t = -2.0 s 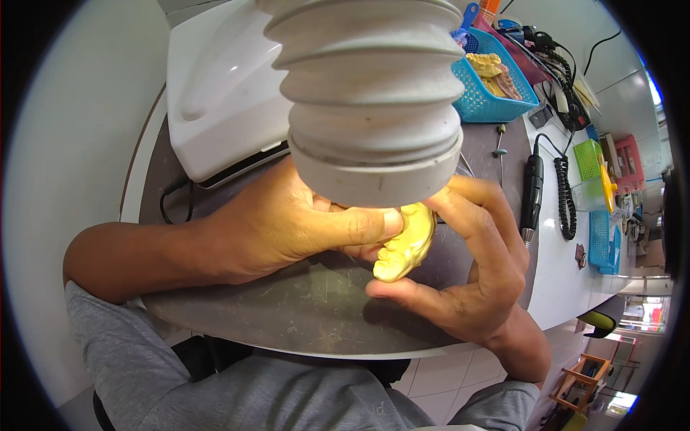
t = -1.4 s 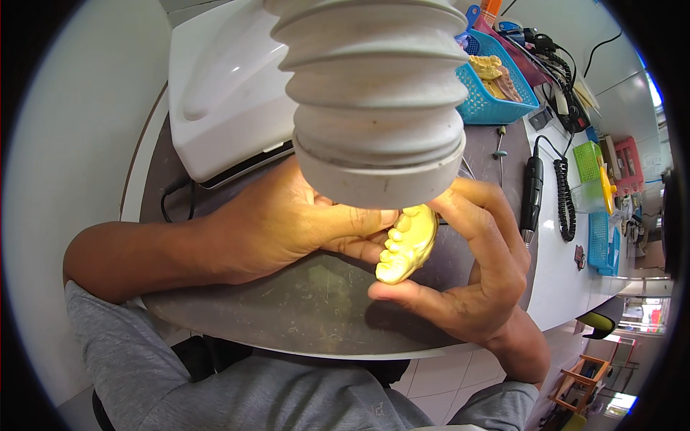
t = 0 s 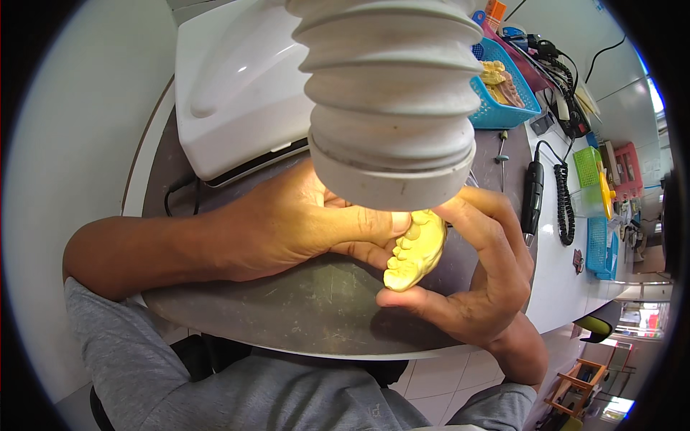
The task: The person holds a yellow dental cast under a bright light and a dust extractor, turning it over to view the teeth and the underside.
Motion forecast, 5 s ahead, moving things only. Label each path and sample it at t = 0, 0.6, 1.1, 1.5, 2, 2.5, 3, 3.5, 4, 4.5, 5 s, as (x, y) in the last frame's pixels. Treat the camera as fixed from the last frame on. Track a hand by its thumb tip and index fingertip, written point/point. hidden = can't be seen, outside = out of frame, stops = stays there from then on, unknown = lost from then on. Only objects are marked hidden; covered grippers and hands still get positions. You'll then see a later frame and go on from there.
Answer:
left hand: (407, 219)/(422, 204) (401, 227)/(416, 207) (406, 228)/(416, 211) (409, 228)/(418, 209) (406, 231)/(416, 210) (409, 237)/(422, 200) (411, 236)/(420, 205) (409, 236)/(420, 206) (412, 228)/(418, 206) (410, 228)/(419, 211) (405, 229)/(416, 216)

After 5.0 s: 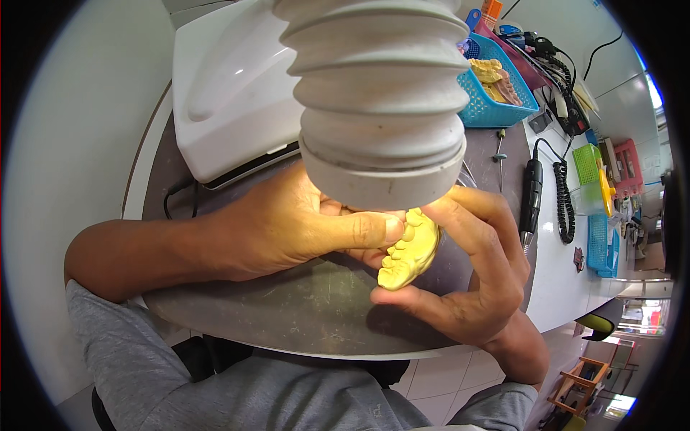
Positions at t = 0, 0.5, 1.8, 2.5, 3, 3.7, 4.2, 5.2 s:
yellow dental cast: (411, 249) (414, 253) (414, 252) (411, 256) (404, 254) (419, 243) (418, 246) (426, 240)
left hand: (401, 228)/(412, 215) (401, 225)/(421, 258) (402, 223)/(417, 270) (405, 227)/(421, 253) (401, 222)/(405, 247) (392, 237)/(396, 202) (382, 253)/(397, 218) (395, 237)/(400, 216)
right hand: (375, 302)/(430, 201) (377, 330)/(425, 194) (379, 347)/(427, 200) (369, 331)/(432, 202) (410, 292)/(446, 212) (430, 231)/(420, 210) (429, 235)/(422, 219) (436, 240)/(438, 206)

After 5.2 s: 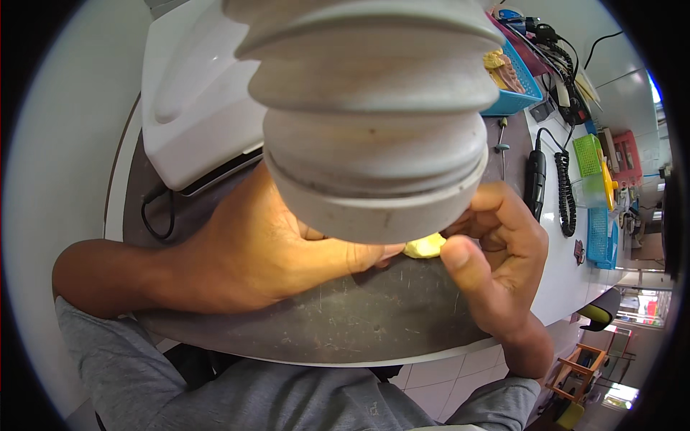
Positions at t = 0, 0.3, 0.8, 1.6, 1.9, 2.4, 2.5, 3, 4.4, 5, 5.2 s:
yellow dental cast: (425, 246) (427, 239) (428, 238) (419, 236) (410, 237) (402, 220) (401, 221) (390, 234) (389, 244) (386, 238) (379, 234)
left hand: (390, 243)/(396, 218) (399, 237)/(396, 222) (390, 239)/(398, 218) (382, 201)/(393, 213) (383, 196)/(396, 209) (397, 240)/(403, 204) (398, 243)/(405, 204) (385, 275)/(392, 192) (388, 284)/(391, 213) (394, 274)/(391, 208) (394, 263)/(390, 209)
right hand: (436, 246)/(438, 206) (412, 263)/(436, 207) (421, 257)/(434, 213) (424, 263)/(440, 216) (422, 253)/(440, 213) (432, 240)/(430, 225) (432, 244)/(428, 228) (430, 261)/(418, 233) (434, 265)/(422, 243) (437, 260)/(423, 233) (440, 256)/(424, 226)

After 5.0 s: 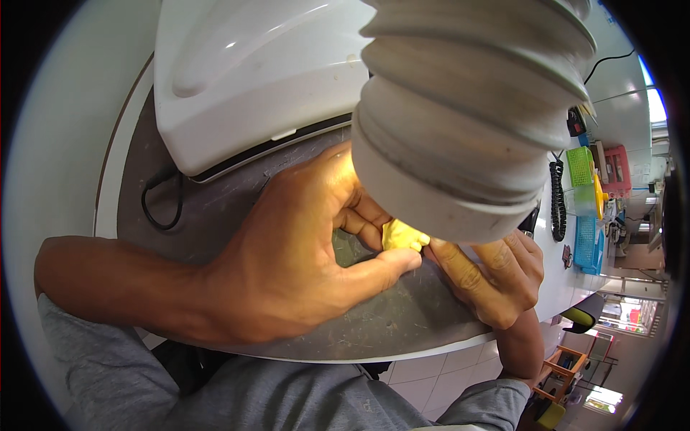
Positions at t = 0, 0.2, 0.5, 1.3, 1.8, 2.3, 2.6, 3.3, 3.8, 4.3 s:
yellow dental cast: (403, 236) (398, 232) (389, 261) (416, 253) (422, 259) (425, 252) (430, 258) (431, 254) (426, 260) (430, 265)
left hand: (415, 271)/(414, 206) (417, 261)/(412, 208) (430, 241)/(423, 207) (412, 221)/(434, 205) (420, 236)/(436, 235) (416, 213)/(432, 214) (421, 233)/(434, 226) (424, 221)/(415, 242) (437, 237)/(438, 238) (426, 239)/(421, 218)
right hand: (447, 258)/(438, 232) (450, 255)/(440, 225) (437, 250)/(435, 220) (419, 290)/(443, 208) (429, 265)/(431, 191) (392, 308)/(430, 191) (392, 314)/(435, 199) (386, 311)/(436, 195) (383, 303)/(449, 203) (388, 302)/(452, 202)

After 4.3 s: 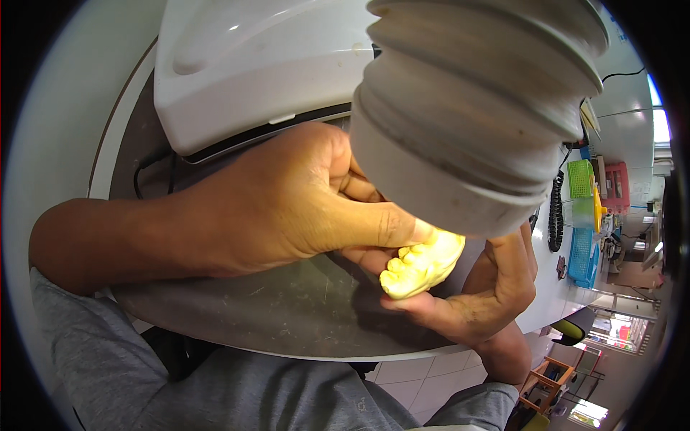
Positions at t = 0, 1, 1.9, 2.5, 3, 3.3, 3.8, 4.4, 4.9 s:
yellow dental cast: (425, 264) (423, 260) (427, 259) (429, 258) (424, 258) (420, 259) (414, 259) (410, 262) (413, 267)
left hand: (423, 236)/(419, 215) (409, 249)/(418, 200) (416, 244)/(428, 195) (410, 237)/(419, 187) (418, 229)/(417, 204) (412, 239)/(421, 199) (403, 231)/(407, 204) (402, 242)/(406, 197) (417, 246)/(416, 209)
right hand: (379, 300)/(451, 201) (388, 288)/(455, 203) (394, 293)/(461, 192) (400, 289)/(467, 189) (396, 285)/(459, 196) (396, 284)/(451, 195) (393, 287)/(457, 193) (388, 287)/(449, 204) (382, 304)/(446, 210)

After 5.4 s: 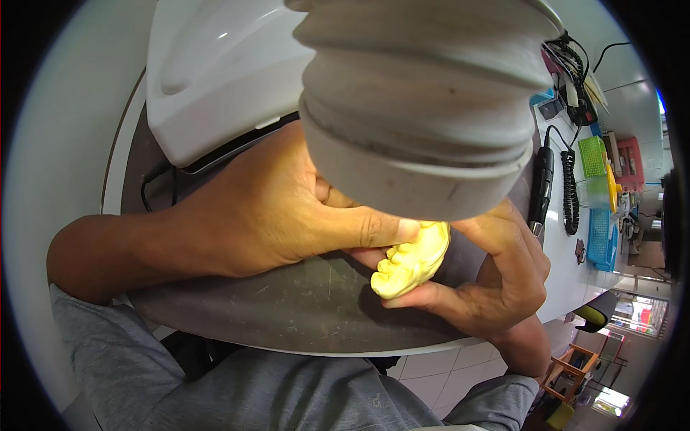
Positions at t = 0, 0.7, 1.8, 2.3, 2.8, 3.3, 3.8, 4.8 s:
yellow dental cast: (414, 260) (420, 259) (428, 255) (424, 254) (418, 242) (417, 252) (416, 252) (403, 233)
left hand: (419, 220)/(403, 231) (418, 229)/(414, 204) (415, 233)/(412, 203) (423, 223)/(407, 223) (419, 218)/(429, 186) (409, 223)/(421, 236) (410, 221)/(421, 237) (375, 244)/(393, 210)
right hand: (385, 301)/(444, 200) (390, 317)/(446, 208) (393, 309)/(445, 196) (392, 305)/(451, 195) (388, 281)/(458, 193) (381, 300)/(458, 196) (375, 301)/(464, 204) (405, 247)/(427, 222)

